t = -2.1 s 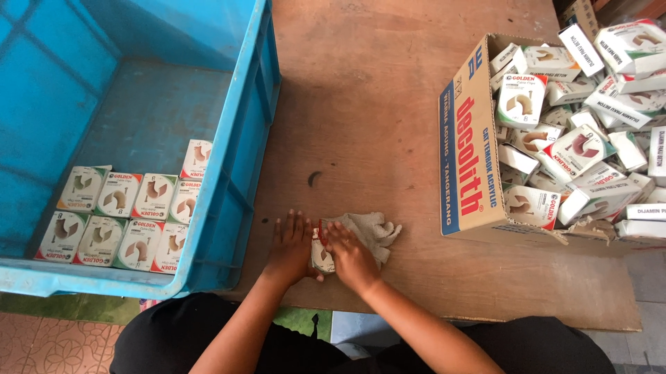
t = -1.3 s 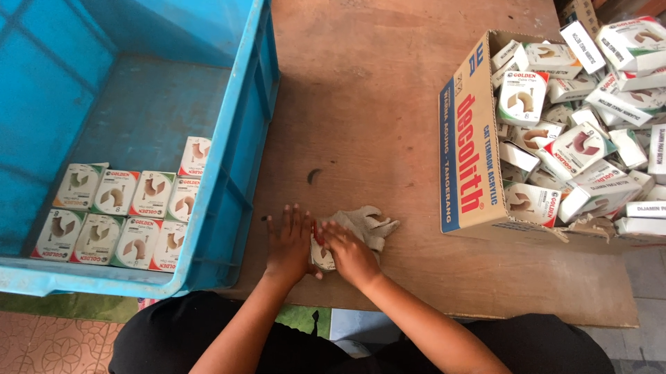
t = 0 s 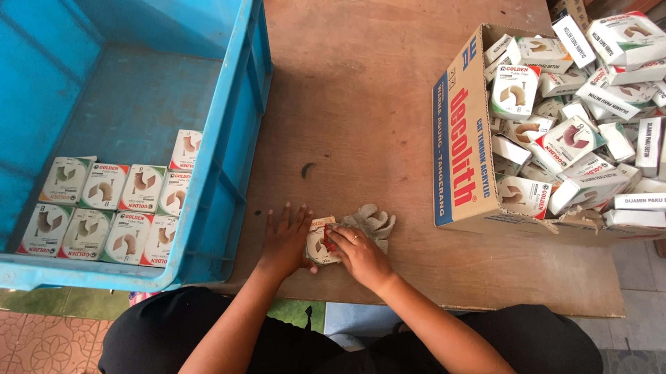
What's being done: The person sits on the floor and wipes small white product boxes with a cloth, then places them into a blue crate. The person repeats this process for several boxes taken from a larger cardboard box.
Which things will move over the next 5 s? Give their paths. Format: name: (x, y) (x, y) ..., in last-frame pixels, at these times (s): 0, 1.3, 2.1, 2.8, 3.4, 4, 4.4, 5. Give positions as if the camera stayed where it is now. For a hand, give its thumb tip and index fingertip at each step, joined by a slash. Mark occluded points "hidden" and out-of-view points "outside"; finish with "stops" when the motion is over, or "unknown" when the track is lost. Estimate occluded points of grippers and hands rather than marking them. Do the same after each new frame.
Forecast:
grey-white work glove used as a cloth: (366, 226) (366, 236) (368, 226) (369, 229) (367, 234) (356, 233) stops
left hand: (317, 273)/(310, 213) (316, 272)/(305, 216) (318, 274)/(303, 220) (317, 272)/(305, 215) (318, 272)/(308, 215) (313, 271)/(297, 212) stops
right hand: (331, 254)/(328, 234) (345, 263)/(327, 261) (348, 235)/(325, 229) (346, 247)/(326, 237) (347, 260)/(327, 250) (326, 258)/(306, 247) (323, 249)/(303, 241) (336, 267)/(320, 273)

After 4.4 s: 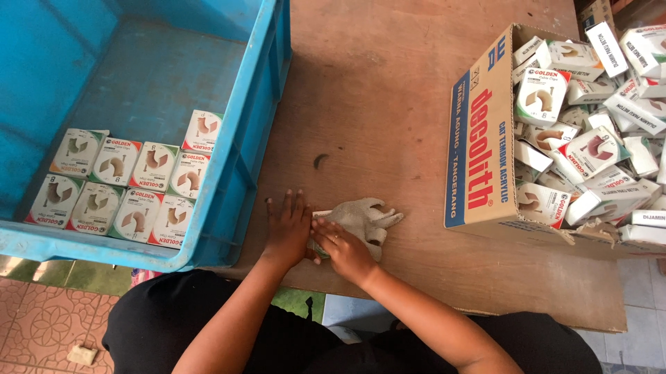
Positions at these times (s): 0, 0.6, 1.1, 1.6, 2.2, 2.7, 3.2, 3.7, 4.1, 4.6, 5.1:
grey-white work glove used as a cloth: (363, 221) (365, 226) (364, 222) (366, 220) (377, 217) (367, 222) (380, 214) stops
left hand: (320, 260)/(308, 206) (321, 260)/(312, 204) (320, 263)/(314, 203) (320, 263)/(313, 205) (319, 262)/(314, 202) (320, 262)/(313, 202) (321, 264)/(321, 200) (329, 243)/(327, 209) (331, 241)/(331, 208) (336, 250)/(331, 219) (327, 274)/(328, 221)
right hand: (331, 240)/(312, 231) (344, 259)/(327, 264) (344, 246)/(328, 252) (337, 236)/(321, 231) (350, 229)/(334, 221) (335, 244)/(318, 239) (364, 224)/(346, 215) (333, 233)/(336, 202) (334, 236)/(337, 207) (344, 233)/(338, 225) (340, 270)/(340, 254)

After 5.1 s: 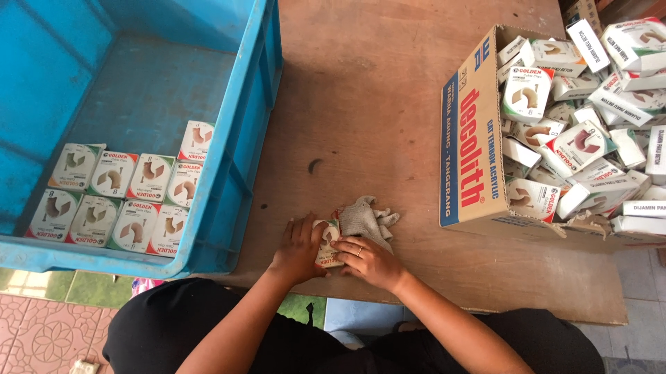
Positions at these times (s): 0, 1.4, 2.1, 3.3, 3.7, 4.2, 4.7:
grey-white work glove used as a cloth: (365, 221) (361, 228) (357, 229) stops
left hand: (325, 279)/(324, 225) (319, 279)/(320, 213) (319, 279)/(313, 209) (316, 280)/(315, 217) (315, 281)/(314, 217) (316, 274)/(308, 210) (319, 275)/(311, 221)
right hand: (337, 273)/(337, 258) (335, 265)/(325, 243) (327, 253)/(311, 241) (332, 262)/(317, 259) (332, 253)/(315, 253) (326, 262)/(310, 256) (338, 256)/(322, 252)

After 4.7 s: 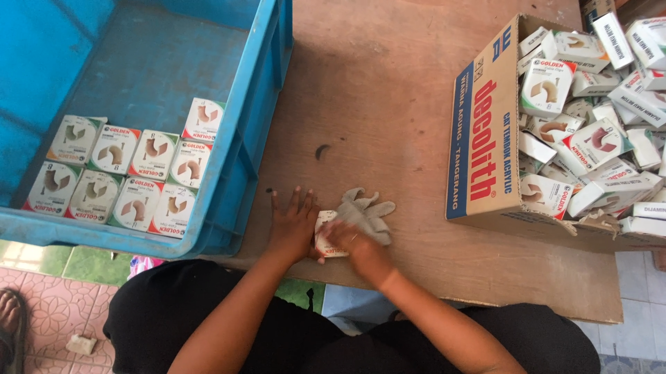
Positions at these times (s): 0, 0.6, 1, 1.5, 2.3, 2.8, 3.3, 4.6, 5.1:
grey-white work glove used as a cloth: (362, 216) (373, 206) stops
small white Golden box with red-orange corner: (331, 234) (333, 233) (332, 237) (333, 235) (344, 241) (368, 245) (201, 71) (178, 110) (185, 122)
left hand: (323, 262)/(317, 207) (323, 264)/(326, 210) (324, 268)/(322, 212) (320, 265)/(321, 212) (339, 275)/(332, 216) (362, 295)/(352, 204) (194, 141)/outside (169, 138)/(169, 88) (176, 137)/(175, 100)
right hand: (344, 244)/(326, 239) (369, 215)/(346, 201) (325, 263)/(318, 213) (337, 269)/(333, 211) (358, 274)/(347, 213) (380, 287)/(373, 203) (226, 142)/outside (177, 130)/(172, 81) (190, 141)/(181, 95)

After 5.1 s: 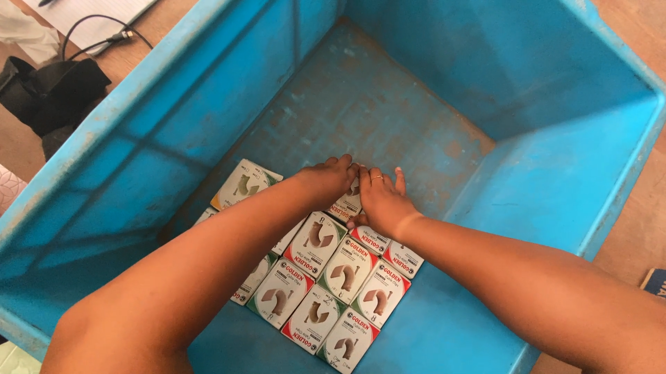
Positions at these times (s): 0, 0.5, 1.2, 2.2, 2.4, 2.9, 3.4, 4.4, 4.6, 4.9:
small white Golden box with red-orange corner: (350, 194) (350, 200) (388, 266) stops
left hand: (332, 204)/(351, 167) (330, 225)/(353, 171) (428, 288)/(531, 190) outside outside outside outside outside outside outside
right hand: (351, 226)/(363, 169) (351, 228)/(363, 173) (459, 277)/(537, 184) outside outside outside outside outside outside outside/(473, 373)

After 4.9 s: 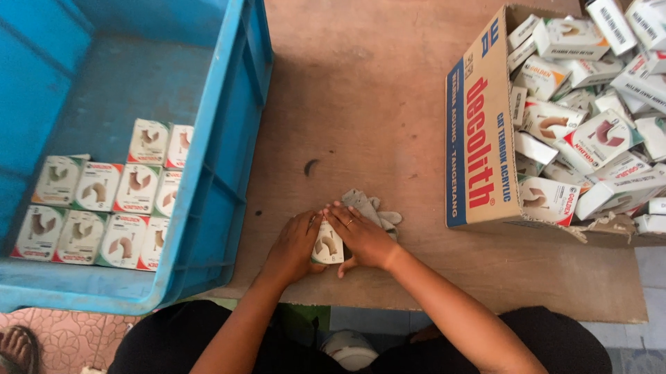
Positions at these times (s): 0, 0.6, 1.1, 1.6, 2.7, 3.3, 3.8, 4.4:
grey-white work glove used as a cloth: (370, 214) (372, 208) (371, 223) stops
right hand: (340, 279)/(324, 212) (385, 216)/(362, 197) (362, 243)/(342, 235) (348, 245)/(336, 228) (331, 282)/(331, 240) (316, 265)/(331, 220) (308, 279)/(319, 229) (327, 288)/(326, 241)

